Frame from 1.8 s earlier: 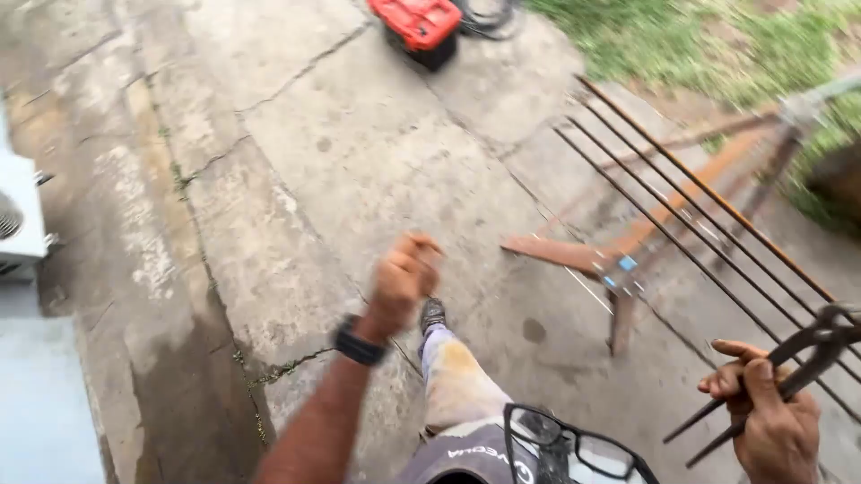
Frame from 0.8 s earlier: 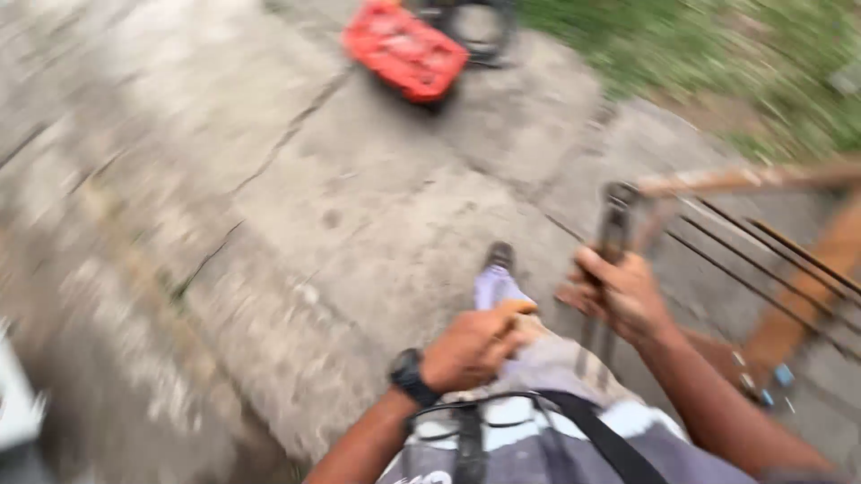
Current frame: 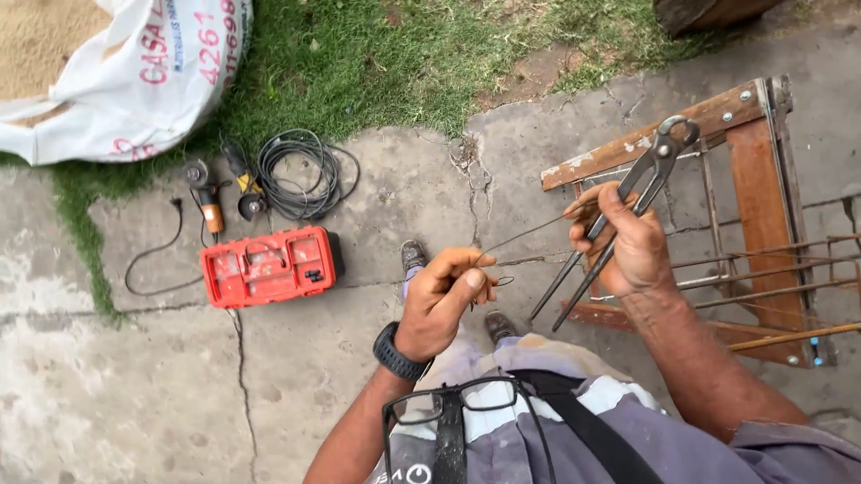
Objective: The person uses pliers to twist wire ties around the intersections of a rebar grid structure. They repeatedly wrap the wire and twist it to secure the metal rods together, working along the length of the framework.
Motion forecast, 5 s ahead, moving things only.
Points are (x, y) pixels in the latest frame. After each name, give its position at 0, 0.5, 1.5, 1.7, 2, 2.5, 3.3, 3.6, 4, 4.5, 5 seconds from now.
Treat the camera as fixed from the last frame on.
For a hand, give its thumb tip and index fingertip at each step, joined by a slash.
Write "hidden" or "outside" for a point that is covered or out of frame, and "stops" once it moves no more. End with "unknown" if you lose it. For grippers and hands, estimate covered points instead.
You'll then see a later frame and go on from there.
long steel tying pliers: (630, 202) (681, 141) (721, 169) (753, 165) (715, 230) (716, 266) (694, 257) (681, 263) (696, 261) (672, 248) (672, 248)
bundle of tie wire: (490, 273) (525, 120) (688, 43) outside outside outside outside outside outside outside outside
long dark rebar rod: (774, 292) (774, 292) (774, 292) (774, 292) (774, 292) (774, 292) (774, 292) (774, 292) (774, 292) outside outside
left hand: (478, 277)/(491, 260) (509, 120)/(485, 144) (680, 25)/(663, 23) outside outside outside outside outside outside outside outside
right hand: (607, 185)/(582, 198) (671, 97)/(634, 114) (755, 128)/(720, 132) (798, 126)/(764, 124) (765, 227)/(757, 223) (753, 271)/(751, 266) (751, 259)/(739, 272) (717, 253)/(705, 268) (744, 288)/(722, 295) (720, 277)/(723, 280) (715, 278)/(721, 280)

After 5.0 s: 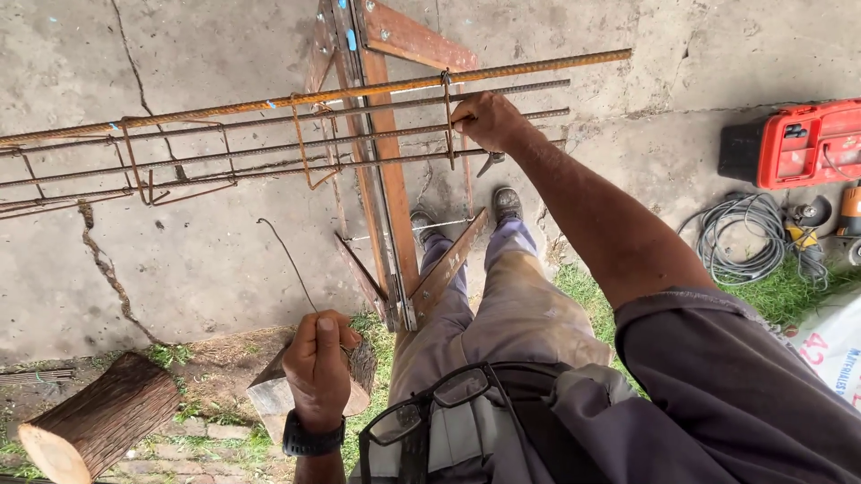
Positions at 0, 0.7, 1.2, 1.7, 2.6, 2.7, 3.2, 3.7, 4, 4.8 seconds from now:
bundle of tie wire: (316, 309) (321, 303) (336, 288) (382, 259) (418, 221) (424, 209) (453, 167) (453, 162) (451, 160) (461, 170)
long dark rebar rod: (309, 144) (300, 146) (280, 143) (277, 176) (277, 191) (280, 191) (283, 189) (294, 187) stops
left hand: (324, 320)/(349, 323) (326, 314)/(353, 324) (343, 301)/(362, 290) (382, 273)/(396, 269) (420, 232)/(429, 228) (421, 225)/(432, 208) (452, 182)/(463, 163) (453, 175)/(458, 165) (454, 175)/(457, 169) (462, 179)/(453, 185)
right hand: (462, 124)/(449, 119) (461, 121)/(460, 129) (456, 116)/(465, 118) (465, 150)/(470, 157) (460, 164)/(464, 168) (462, 166)/(465, 168) (468, 164)/(469, 165) (450, 155)/(461, 128) (429, 114)/(473, 105) (478, 187)/(484, 187)

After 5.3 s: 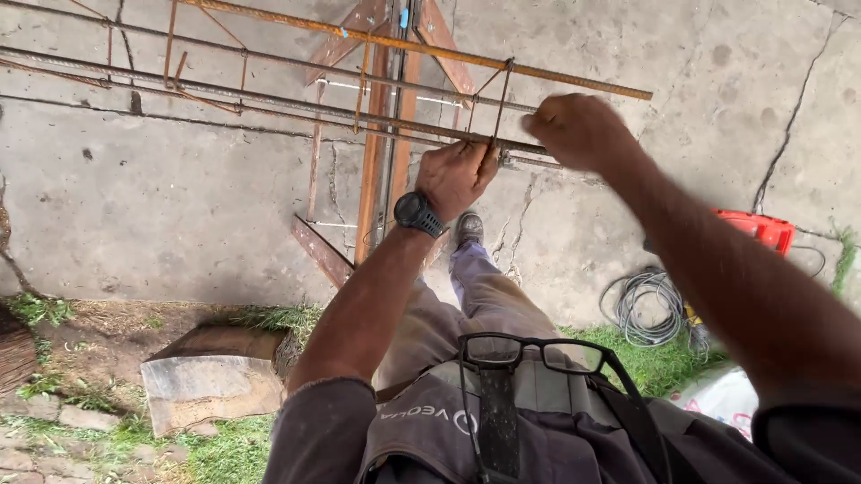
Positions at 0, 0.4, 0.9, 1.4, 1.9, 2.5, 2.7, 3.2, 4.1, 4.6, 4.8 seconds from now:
bundle of tie wire: (495, 144) (497, 139) (497, 138) (490, 151) (481, 156) (373, 277) (356, 263) (422, 217) (454, 236) (446, 253) (448, 249)
long dark rebar rod: (316, 108) (315, 102) (317, 103) (321, 105) (318, 103) (287, 101) (283, 102) (241, 103) (321, 110) stops
left hand: (499, 150)/(487, 155) (495, 144)/(484, 157) (503, 144)/(485, 158) (487, 156)/(493, 147) (479, 174)/(476, 151) (480, 172)/(477, 168) (477, 172)/(472, 167) (513, 162)/(504, 163) (484, 162)/(498, 151) stops
right hand: (527, 121)/(536, 127) (497, 124)/(499, 138) (506, 111)/(506, 118) (493, 150)/(497, 137) (486, 147)/(507, 146) (480, 146)/(491, 143) (488, 146)/(492, 147) (498, 153)/(491, 147) (499, 132)/(514, 141) (496, 178)/(521, 154) (505, 159)/(511, 155)

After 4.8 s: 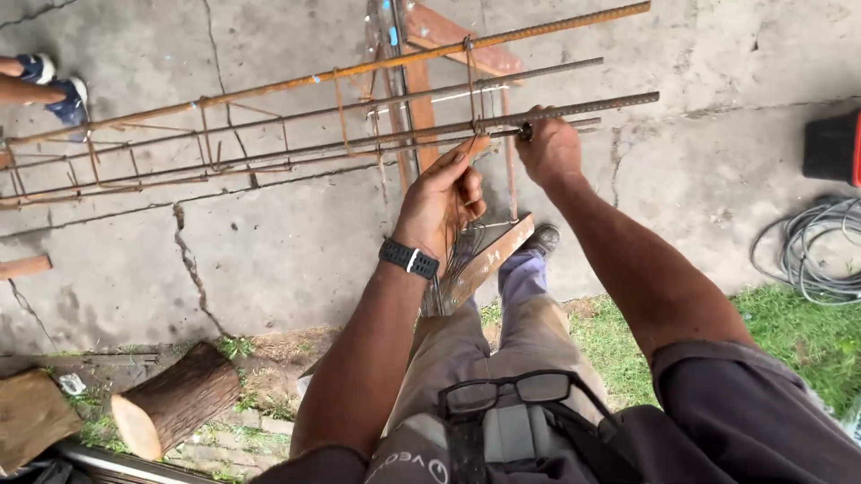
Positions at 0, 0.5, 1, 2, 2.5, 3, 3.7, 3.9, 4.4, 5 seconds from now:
long steel tying pliers: (522, 132) (706, 218) (510, 245) (518, 220) (506, 192) (512, 212) (510, 222) (506, 216) (512, 222) (532, 213)
bundle of tie wire: (453, 249) (440, 239) (440, 255) (460, 240) (490, 186) (491, 202) (493, 225) (494, 232) (499, 250) (509, 200)
left hand: (466, 155)/(481, 139) (465, 154)/(482, 138) (457, 161)/(476, 146) (466, 152)/(483, 146) (530, 184)/(491, 150) (536, 177)/(519, 197) (515, 195)/(509, 213) (524, 196)/(510, 232) (517, 196)/(505, 230) (562, 208)/(540, 225)
right hand: (524, 137)/(527, 131) (612, 221)/(611, 217) (490, 256)/(497, 239) (483, 295)/(514, 303) (502, 244)/(514, 247) (506, 281)/(537, 254) (491, 290)/(499, 288) (476, 293)/(488, 289) (486, 316)/(509, 313) (550, 292)/(558, 287)

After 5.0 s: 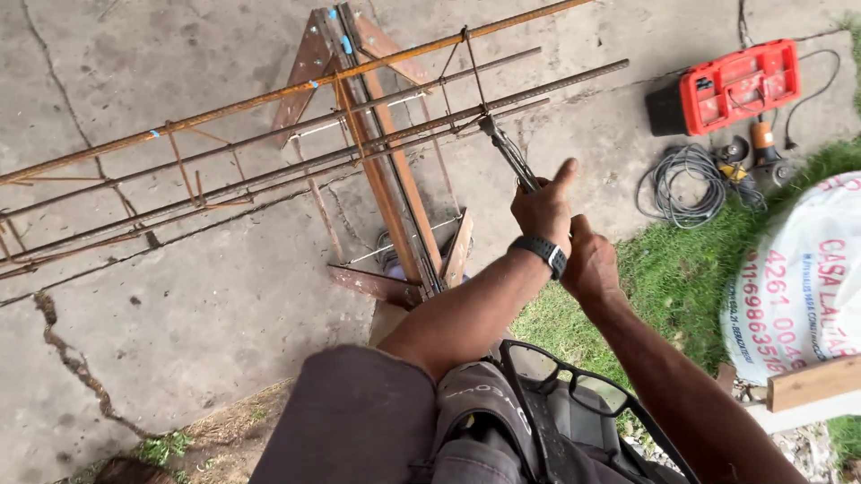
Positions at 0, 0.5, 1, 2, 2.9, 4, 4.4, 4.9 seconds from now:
long steel tying pliers: (530, 181) (517, 201) (521, 188) (523, 204) (481, 240) outside outside outside
bundle of tie wire: (522, 168) (524, 207) (527, 215) (532, 231) (406, 322) outside outside outside
left hand: (579, 161)/(553, 185) (556, 195)/(530, 211) (578, 181)/(535, 192) (549, 187)/(549, 212) (396, 298)/(399, 280) outside outside/(101, 464) outside
right hand: (562, 246)/(566, 241) (534, 285)/(523, 280) (529, 258)/(530, 260) (523, 283)/(526, 281) (522, 296)/(512, 286) (103, 465)/(102, 466) outside outside

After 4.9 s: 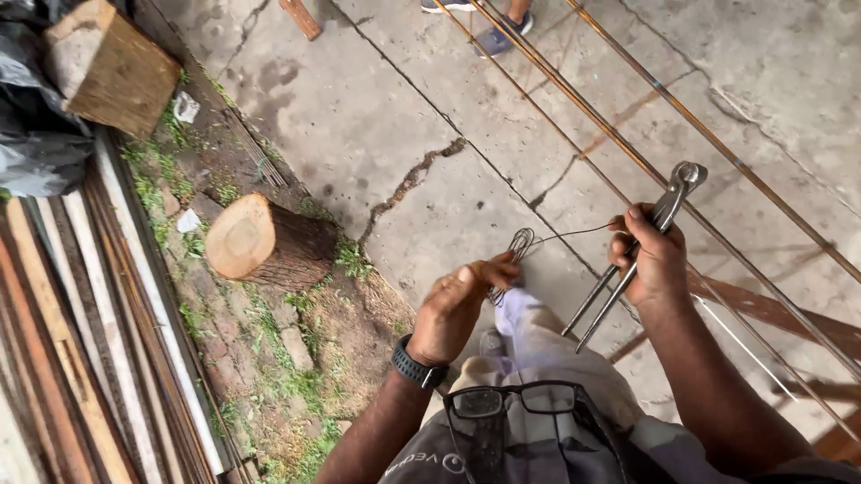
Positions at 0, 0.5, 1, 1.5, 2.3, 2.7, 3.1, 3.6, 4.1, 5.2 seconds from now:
long steel tying pliers: (643, 242) (667, 106) (539, 77) (572, 134) (542, 90) (535, 93) stops
bundle of tie wire: (511, 265) (496, 152) (417, 124) (440, 39) (438, 58) (414, 94) (453, 74) (440, 94) (355, 77) (259, 79)
left hand: (486, 278)/(515, 280) (484, 150)/(478, 185) (408, 143)/(412, 157) (425, 41)/(435, 54) (427, 49)/(411, 84) (407, 98)/(402, 105) (438, 73)/(444, 82) (427, 101)/(428, 100) (355, 82)/(348, 100) (279, 50)/(262, 58)
right hand: (630, 209)/(635, 215) (642, 87)/(644, 97) (526, 64)/(520, 79) (584, 120)/(580, 125) (551, 87)/(556, 76) (547, 86)/(551, 92) (537, 51)/(547, 56) (539, 36)/(551, 62) (542, 65)/(553, 69) (543, 139)/(566, 143)

